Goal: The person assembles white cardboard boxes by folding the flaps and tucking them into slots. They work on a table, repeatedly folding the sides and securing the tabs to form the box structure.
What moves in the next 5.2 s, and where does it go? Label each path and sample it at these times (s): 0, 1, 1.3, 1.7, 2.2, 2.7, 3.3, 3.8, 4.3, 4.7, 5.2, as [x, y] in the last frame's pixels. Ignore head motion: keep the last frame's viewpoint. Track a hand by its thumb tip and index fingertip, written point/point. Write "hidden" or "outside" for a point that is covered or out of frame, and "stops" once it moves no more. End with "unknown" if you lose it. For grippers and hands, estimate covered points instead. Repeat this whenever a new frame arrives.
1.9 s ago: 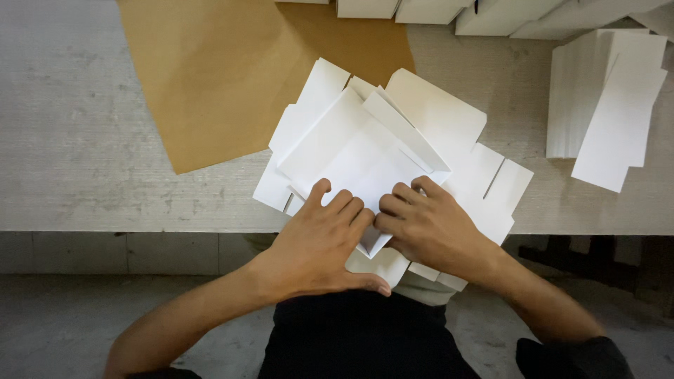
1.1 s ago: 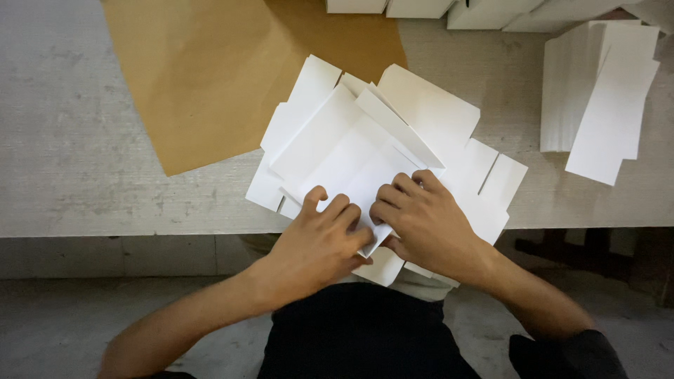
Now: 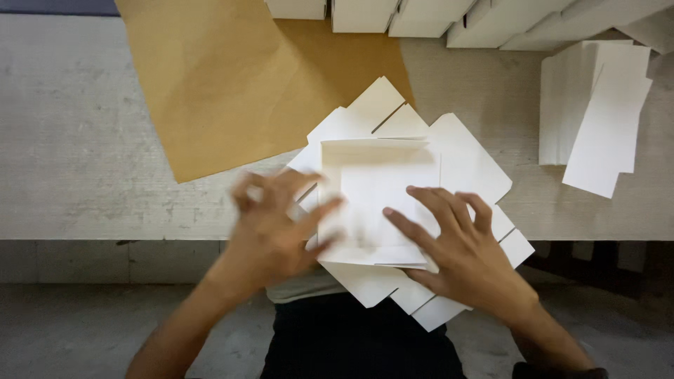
white cardboard box tray: [379, 202] [388, 178] [383, 199] [382, 205] [378, 203] [380, 207] [381, 209] [383, 189] [378, 179] stops
left hand: [340, 232]/[340, 204] [361, 211]/[342, 212] [348, 211]/[334, 208] [344, 215]/[332, 209] [352, 208]/[348, 203] [353, 216]/[359, 210] [341, 287]/[364, 209] [332, 240]/[359, 209] [336, 211]/[351, 165] [341, 212]/[336, 178] [346, 220]/[336, 186]
right hand: [394, 268]/[387, 219] [370, 192]/[373, 163] [467, 187]/[430, 172] [432, 231]/[434, 209] [410, 208]/[418, 197] [419, 207]/[405, 209] [432, 276]/[403, 205] [413, 207]/[405, 201] [422, 192]/[426, 170] [415, 192]/[441, 174] [415, 198]/[426, 182]

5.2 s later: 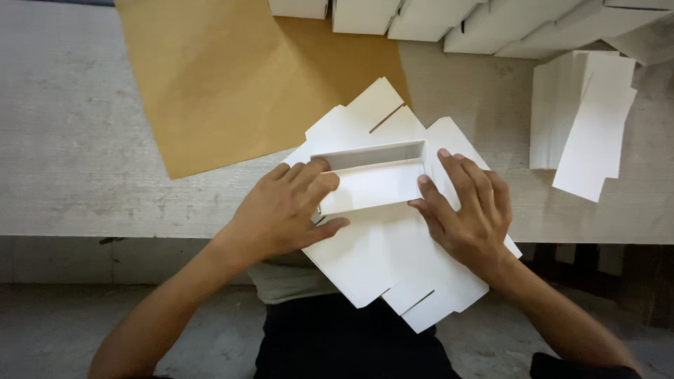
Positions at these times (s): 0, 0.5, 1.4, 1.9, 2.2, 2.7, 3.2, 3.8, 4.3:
white cardboard box tray: [371, 177] [369, 176] [360, 180] [357, 183] [357, 184] [363, 186] [380, 185] [389, 181] [388, 184]
left hand: [341, 220]/[332, 187] [347, 216]/[329, 183] [363, 198]/[343, 213] [338, 205]/[344, 207] [341, 209]/[343, 207] [338, 213]/[341, 206] [343, 233]/[350, 218] [355, 241]/[356, 226] [369, 244]/[351, 231]
right hand: [409, 200]/[420, 184] [408, 195]/[427, 192] [384, 216]/[410, 210] [378, 244]/[383, 224] [382, 245]/[387, 225] [374, 239]/[391, 232] [408, 205]/[402, 203] [384, 226]/[384, 211] [383, 229]/[383, 217]

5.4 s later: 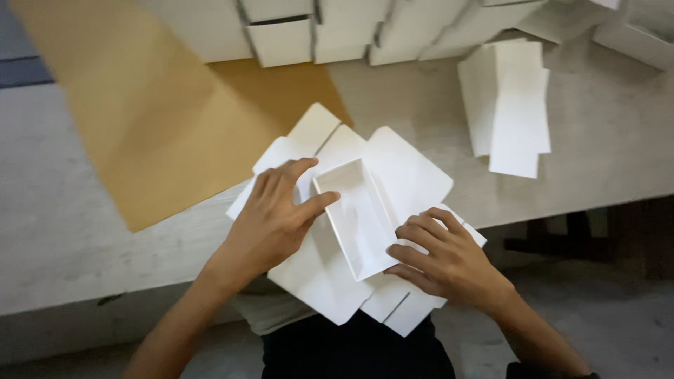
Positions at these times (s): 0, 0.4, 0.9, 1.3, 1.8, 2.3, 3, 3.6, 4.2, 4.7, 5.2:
white cardboard box tray: [357, 219] [433, 201] [428, 208] [419, 210] [412, 209] [412, 210] [403, 209] [434, 196] outside outside outside
white rectangular card insert: [517, 121] [518, 125] [514, 238] [420, 219] [411, 219] [411, 216] [397, 206] [433, 186] hidden hidden hidden
white die-cut box blank: hidden hidden hidden hidden hidden hidden hidden [336, 227] [343, 213] [311, 200] [307, 193]
stack of flat white box blanks: [337, 237] [337, 237] [337, 237] [337, 237] [337, 237] [337, 237] [337, 237] [337, 237] [343, 218] [311, 205] [305, 199]
left hand: [320, 208]/[334, 194] [387, 189]/[395, 183] [381, 209]/[392, 197] [383, 165]/[397, 153] [387, 169]/[393, 158] [372, 165]/[376, 161] [384, 164]/[367, 159] [325, 332]/[338, 276] [323, 295]/[334, 273] [331, 299]/[316, 262] [335, 291]/[317, 261]
right hand: [388, 270]/[391, 254] [505, 178]/[524, 154] [576, 312]/[558, 284] [461, 259]/[443, 257] [420, 272]/[408, 237] [398, 271]/[417, 261] [404, 265]/[407, 251] [430, 268]/[435, 233] [511, 1]/outside outside [470, 125]/[530, 44]

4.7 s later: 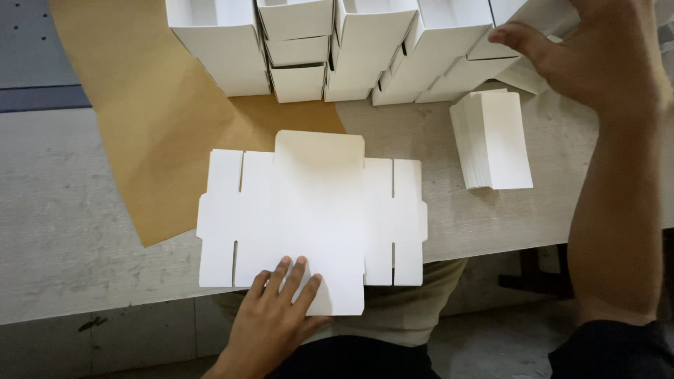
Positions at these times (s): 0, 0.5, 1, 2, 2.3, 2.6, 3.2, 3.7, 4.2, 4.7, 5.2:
white cardboard box tray: [532, 19] [507, 14] stops
white die-cut box blank: [314, 219] [311, 211] [315, 213] [318, 204] [312, 202] [311, 199] [312, 195] [313, 198] [314, 202] [318, 198] [311, 196]
stack of flat white box blanks: [314, 223] [311, 216] [318, 278] stops
left hand: [329, 316]/[316, 278] [334, 306]/[317, 276] [358, 300]/[335, 282] [293, 235]/[270, 220] [295, 234]/[282, 215] [292, 234]/[283, 212] [282, 241]/[284, 238] [291, 258]/[275, 261] [295, 245]/[292, 215] [294, 246]/[299, 221] [284, 226]/[295, 226]
right hand: [495, 30]/outside [458, 153]/[505, 89] [394, 249]/[355, 228] [349, 220]/[371, 208] [330, 230]/[333, 211] [302, 243]/[315, 204] [368, 233]/[355, 230] [361, 249]/[367, 248] [305, 256]/[321, 202] [353, 249]/[361, 192] [343, 251]/[326, 214]

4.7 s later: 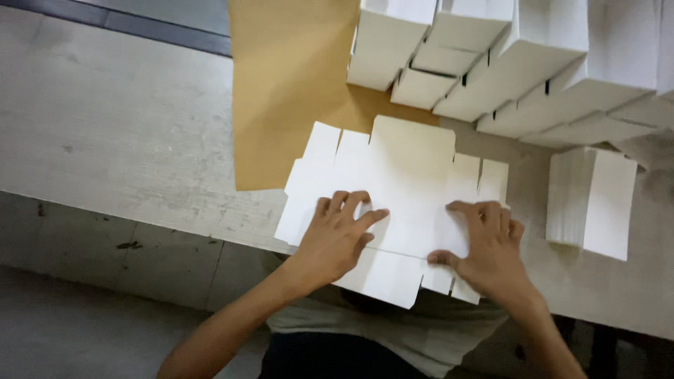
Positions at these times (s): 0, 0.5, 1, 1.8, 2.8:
white die-cut box blank: [402, 200] [398, 195] [400, 197] [402, 200] [422, 222]
left hand: [370, 236]/[382, 215] [365, 215]/[376, 218] [375, 237]/[379, 231] [380, 250]/[386, 224] [318, 199]/[369, 179]
right hand: [424, 258]/[446, 208] [413, 257]/[410, 217] [420, 256]/[409, 231] [468, 263]/[457, 236] [431, 336]/[422, 285]

